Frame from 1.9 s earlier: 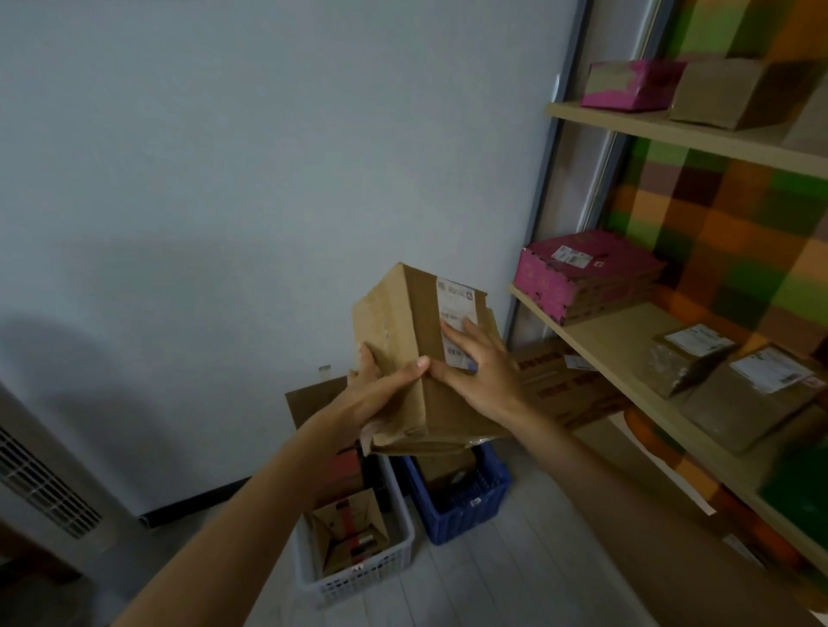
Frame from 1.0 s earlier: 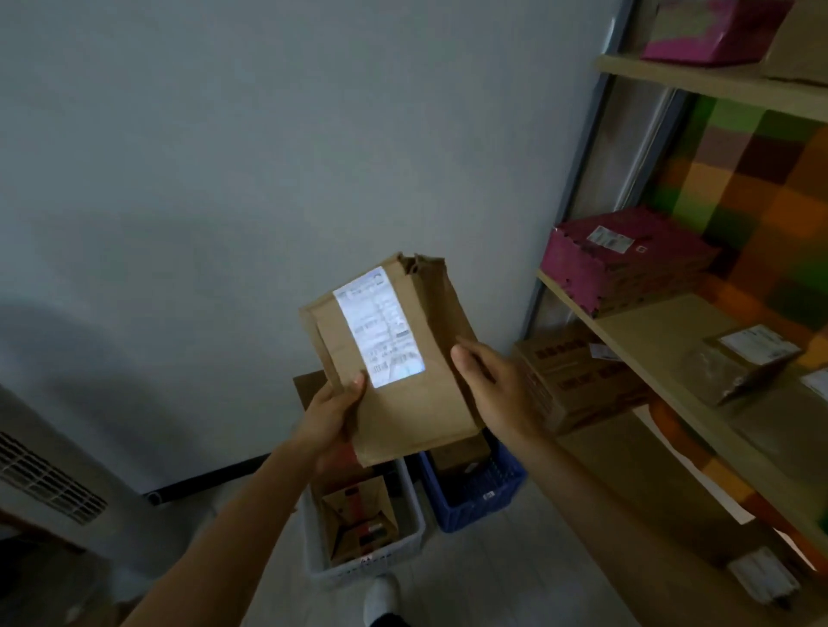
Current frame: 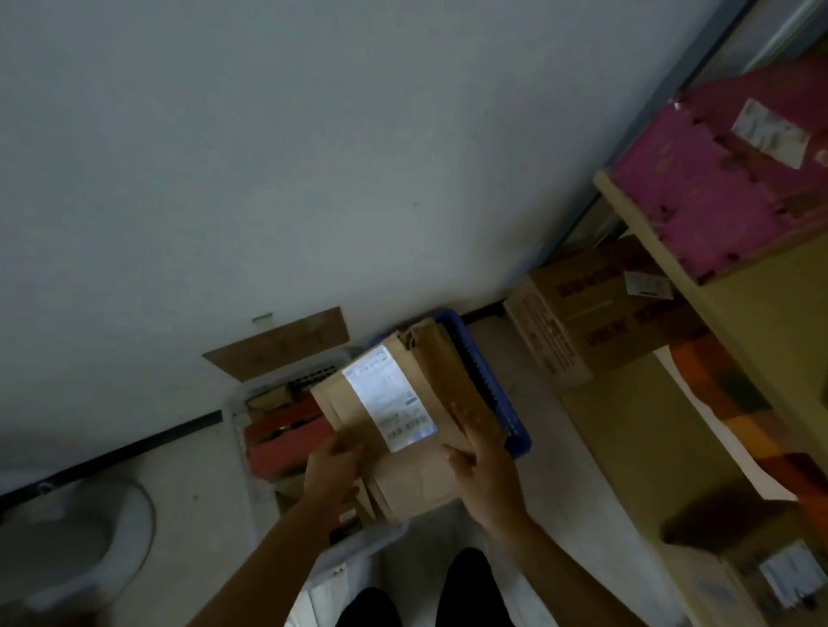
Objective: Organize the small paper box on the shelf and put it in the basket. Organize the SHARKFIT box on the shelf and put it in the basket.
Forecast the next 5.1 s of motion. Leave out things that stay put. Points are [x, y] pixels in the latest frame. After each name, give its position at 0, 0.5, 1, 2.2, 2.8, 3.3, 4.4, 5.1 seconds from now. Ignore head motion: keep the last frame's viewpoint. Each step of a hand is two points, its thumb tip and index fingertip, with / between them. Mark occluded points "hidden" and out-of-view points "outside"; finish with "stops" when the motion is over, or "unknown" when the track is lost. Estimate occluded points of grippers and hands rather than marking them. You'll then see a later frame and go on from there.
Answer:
small brown paper box with white label: [404, 420] [438, 367] [438, 362] [448, 384] stops
SHARKFIT cardboard box: [763, 575] [763, 575] [763, 575] [763, 575] [761, 584] [716, 593] outside outside
left hand: [357, 448]/[361, 442] [413, 384]/[414, 376] [412, 356]/[403, 356] [681, 524]/[679, 525] [736, 558]/[713, 542] [717, 576]/[681, 533] outside/[559, 572] unknown
right hand: [442, 447]/[451, 403] [472, 373]/[475, 366] [475, 359]/[485, 354] [758, 609]/[756, 613] [787, 626]/[774, 621] [758, 624]/[757, 626] outside outside

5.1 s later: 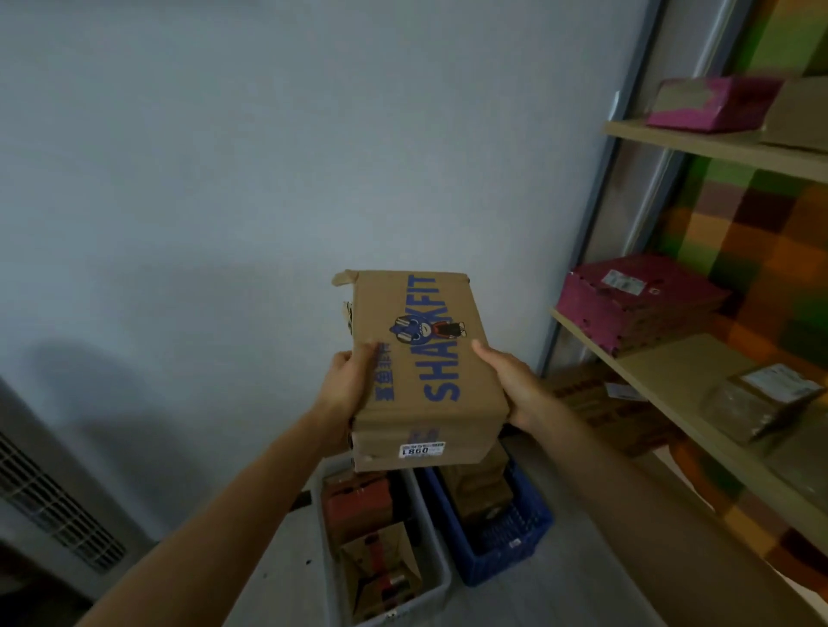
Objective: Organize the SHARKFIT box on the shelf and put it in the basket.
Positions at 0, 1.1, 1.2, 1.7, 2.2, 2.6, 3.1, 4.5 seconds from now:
SHARKFIT cardboard box: [420, 366] [428, 322] [426, 315] [425, 348] [401, 395] [405, 372] [415, 377] [406, 360]
left hand: [377, 343]/[374, 359] [403, 340]/[360, 314] [379, 312]/[340, 286] [379, 309]/[370, 306] [380, 388]/[370, 346] [297, 304]/[346, 321] [390, 359]/[371, 317] [369, 330]/[369, 323]
right hand: [468, 343]/[463, 351] [477, 317]/[484, 322] [521, 276]/[494, 292] [451, 327]/[458, 321] [450, 380]/[438, 352] [511, 310]/[474, 341] [462, 355]/[471, 324] [474, 345]/[461, 360]

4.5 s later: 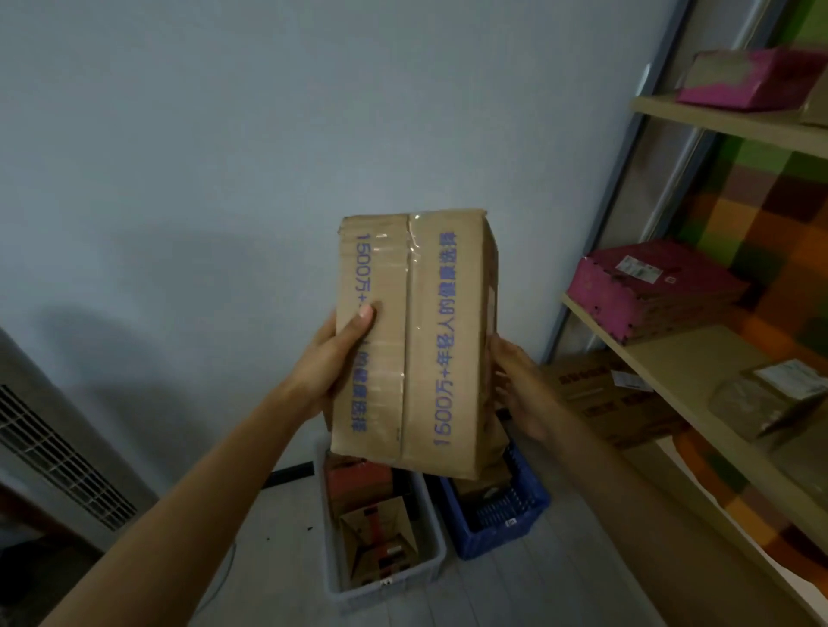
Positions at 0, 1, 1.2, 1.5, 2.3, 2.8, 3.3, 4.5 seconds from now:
SHARKFIT cardboard box: [414, 343] [401, 329] [414, 351] [428, 381] [439, 369] [433, 351] [435, 355] [440, 357]
left hand: [377, 311]/[378, 304] [337, 317]/[346, 315] [350, 313]/[375, 316] [408, 364]/[391, 344] [400, 346]/[385, 346] [417, 344]/[389, 331] [391, 332]/[362, 309] [416, 350]/[410, 331]
right hand: [484, 330]/[469, 345] [465, 304]/[470, 303] [455, 334]/[464, 314] [462, 365]/[470, 340] [478, 368]/[475, 363] [461, 337]/[485, 333] [484, 359]/[483, 338] [481, 360]/[501, 341]

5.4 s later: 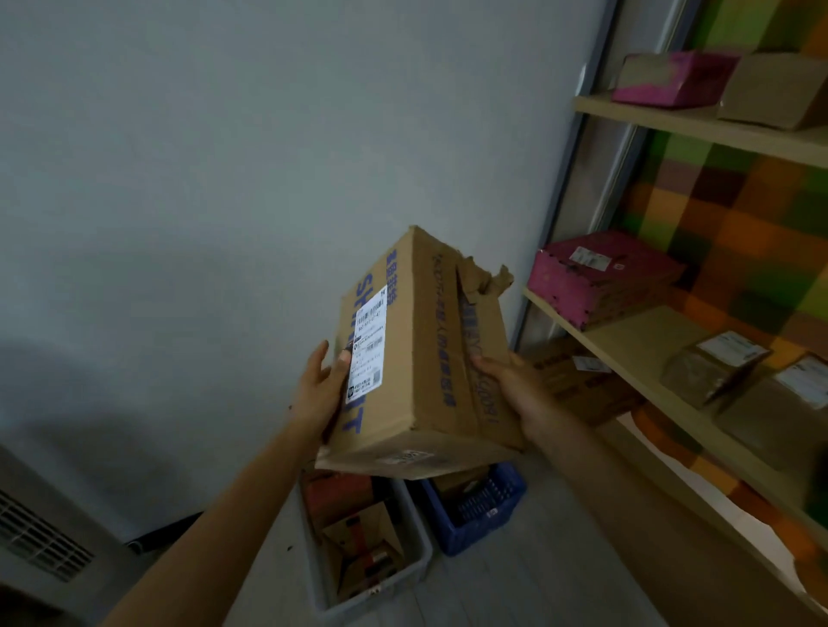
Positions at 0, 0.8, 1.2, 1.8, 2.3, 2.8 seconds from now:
SHARKFIT cardboard box: [420, 358] [458, 352] [423, 332] [456, 355] [456, 373] [452, 379]
left hand: [348, 352]/[336, 344] [432, 360]/[409, 330] [400, 337]/[379, 316] [433, 347]/[422, 356] [441, 374]/[434, 373] [435, 373]/[429, 373]
right hand: [469, 351]/[466, 347] [494, 343]/[496, 332] [463, 328]/[458, 312] [472, 332]/[468, 338] [465, 359]/[464, 364] [460, 356]/[460, 367]

